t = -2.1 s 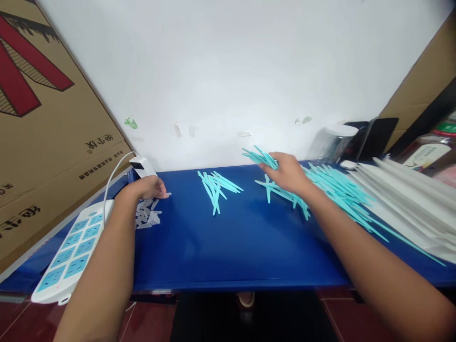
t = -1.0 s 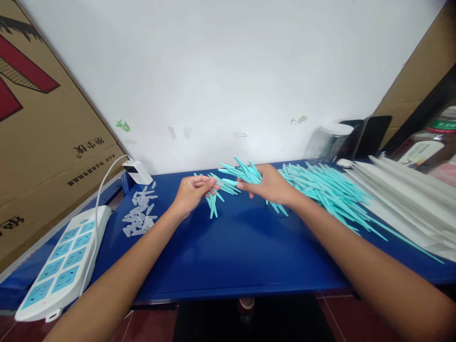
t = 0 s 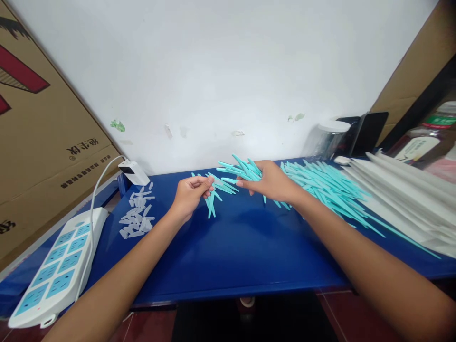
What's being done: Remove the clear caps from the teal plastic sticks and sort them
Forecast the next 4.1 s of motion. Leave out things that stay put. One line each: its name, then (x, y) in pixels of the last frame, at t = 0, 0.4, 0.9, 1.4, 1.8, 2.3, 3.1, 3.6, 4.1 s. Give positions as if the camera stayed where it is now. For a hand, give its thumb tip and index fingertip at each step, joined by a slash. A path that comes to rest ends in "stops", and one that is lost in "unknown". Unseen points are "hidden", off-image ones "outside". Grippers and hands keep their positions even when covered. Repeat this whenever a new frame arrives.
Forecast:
bunch of teal plastic sticks: (249, 171) (245, 175) (247, 171) (248, 173) (263, 160) (266, 159) (257, 166) (254, 169) (247, 174)
clear plastic cap: (216, 180) (222, 184) (218, 180) (223, 187) hidden hidden hidden hidden hidden
clear plastic cap: hidden hidden hidden hidden hidden hidden hidden (191, 177) (210, 180)
left hand: (215, 178)/(213, 185) (221, 182)/(218, 189) (216, 177)/(213, 186) (221, 184)/(217, 192) (182, 197)/(176, 188) (153, 201)/(151, 199) unknown
right hand: (238, 184)/(243, 184) (233, 189)/(238, 189) (235, 183)/(237, 181) (235, 187)/(238, 186) (257, 172)/(258, 168) (258, 164)/(264, 167) (247, 174)/(253, 175) (243, 176)/(248, 177) (237, 182)/(242, 186)

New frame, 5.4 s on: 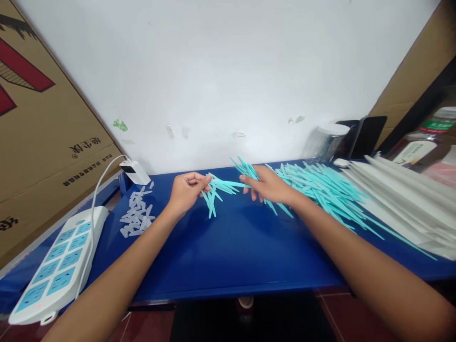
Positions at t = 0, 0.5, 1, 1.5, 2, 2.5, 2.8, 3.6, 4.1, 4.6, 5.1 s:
bunch of teal plastic sticks: (249, 171) (241, 185) (274, 169) (264, 169) (251, 172) (246, 179) (244, 181) (246, 182) (244, 184) (248, 179) (273, 158)
clear plastic cap: (214, 181) (222, 191) hidden hidden hidden hidden hidden hidden hidden hidden hidden
clear plastic cap: hidden hidden hidden (156, 192) (192, 171) (212, 178) (217, 181) (219, 183) (223, 187) (213, 178) hidden
left hand: (213, 177)/(209, 185) (225, 188)/(219, 194) (146, 197)/(144, 189) (158, 196)/(152, 198) (194, 175)/(194, 172) (213, 179)/(212, 179) (215, 179)/(214, 181) (217, 180)/(216, 182) (221, 184)/(219, 186) (213, 178)/(211, 181) (179, 186)/(175, 184)
right hand: (240, 178)/(245, 183) (231, 200)/(241, 199) (272, 177)/(279, 172) (259, 176)/(263, 174) (241, 180)/(244, 179) (237, 190)/(250, 197) (236, 194)/(250, 202) (238, 194)/(253, 204) (235, 197)/(252, 206) (239, 192)/(246, 192) (267, 168)/(273, 169)

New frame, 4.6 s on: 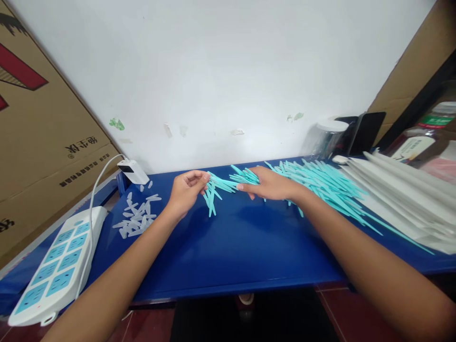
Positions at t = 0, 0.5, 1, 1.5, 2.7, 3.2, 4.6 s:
bunch of teal plastic sticks: (247, 177) (273, 156) (286, 158) (251, 173) (246, 175) stops
clear plastic cap: hidden hidden (161, 198) (192, 183) (214, 186) (217, 187) (223, 189)
left hand: (213, 176)/(210, 179) (178, 185)/(174, 183) (161, 203)/(156, 200) (192, 190)/(191, 187) (216, 186)/(211, 186) (219, 184)/(215, 187) (221, 188)/(216, 186)
right hand: (238, 190)/(246, 191) (266, 165)/(272, 167) (272, 168)/(286, 168) (241, 188)/(245, 182) (233, 186)/(250, 201) (234, 189)/(251, 201) (233, 189)/(246, 201)

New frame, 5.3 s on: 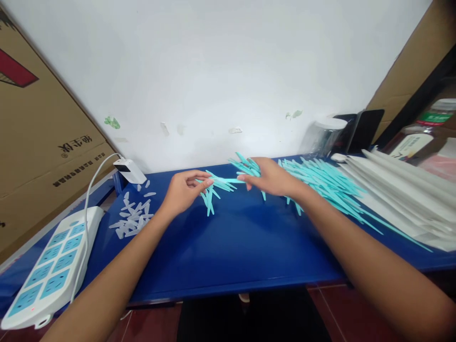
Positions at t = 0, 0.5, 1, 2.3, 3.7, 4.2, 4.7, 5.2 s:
bunch of teal plastic sticks: (250, 168) (295, 151) (264, 158) (246, 174) (242, 178) (238, 185) (246, 172) (256, 162)
clear plastic cap: hidden hidden (147, 205) (216, 186) (225, 190) (227, 195) (220, 185) (225, 174)
right hand: (240, 177)/(245, 178) (293, 161)/(302, 160) (258, 165)/(266, 165) (233, 187)/(246, 192) (230, 193)/(244, 197) (226, 203)/(232, 197) (235, 186)/(240, 184) (245, 173)/(253, 168)

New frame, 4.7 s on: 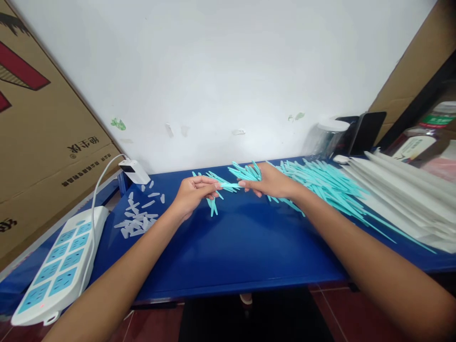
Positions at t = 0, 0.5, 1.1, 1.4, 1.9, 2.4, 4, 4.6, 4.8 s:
bunch of teal plastic sticks: (250, 173) (260, 163) (294, 148) (279, 153) (256, 167) (252, 174) (283, 156) (257, 169) (254, 171)
clear plastic cap: (224, 185) (229, 175) hidden hidden hidden hidden hidden hidden hidden
clear plastic cap: hidden hidden hidden (166, 199) (176, 202) (204, 184) hidden hidden hidden
clear plastic cap: hidden hidden hidden hidden hidden hidden (156, 194) (190, 173) (216, 179)
left hand: (222, 186)/(219, 185) (210, 182)/(205, 178) (161, 205)/(158, 194) (173, 202)/(166, 197) (179, 208)/(174, 202) (207, 188)/(205, 187) (158, 198)/(153, 193) (195, 175)/(195, 171) (216, 180)/(214, 178)
right hand: (239, 186)/(243, 184) (249, 173)/(257, 169) (289, 156)/(298, 154) (272, 160)/(281, 161) (247, 175)/(256, 178) (240, 189)/(250, 178) (278, 163)/(282, 154) (246, 175)/(256, 173) (240, 181)/(249, 174)

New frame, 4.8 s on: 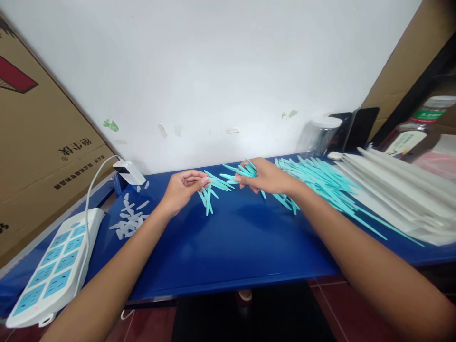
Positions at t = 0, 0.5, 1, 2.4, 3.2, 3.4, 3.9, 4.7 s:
bunch of teal plastic sticks: (247, 171) (245, 175) (244, 176) (255, 162) (246, 166) (247, 167) (242, 174) (237, 183)
clear plastic cap: hidden hidden hidden (160, 208) (177, 190) (191, 182) (210, 184) (220, 191)
left hand: (209, 181)/(208, 178) (211, 182)/(209, 178) (211, 178)/(209, 182) (167, 207)/(157, 206) (182, 195)/(180, 193) (195, 185)/(193, 184) (212, 186)/(212, 183) (221, 194)/(218, 188)
right hand: (232, 181)/(242, 174) (232, 185)/(238, 178) (233, 186)/(239, 181) (249, 164)/(256, 169) (239, 169)/(245, 179) (238, 173)/(242, 176) (232, 185)/(236, 176) (227, 201)/(230, 187)

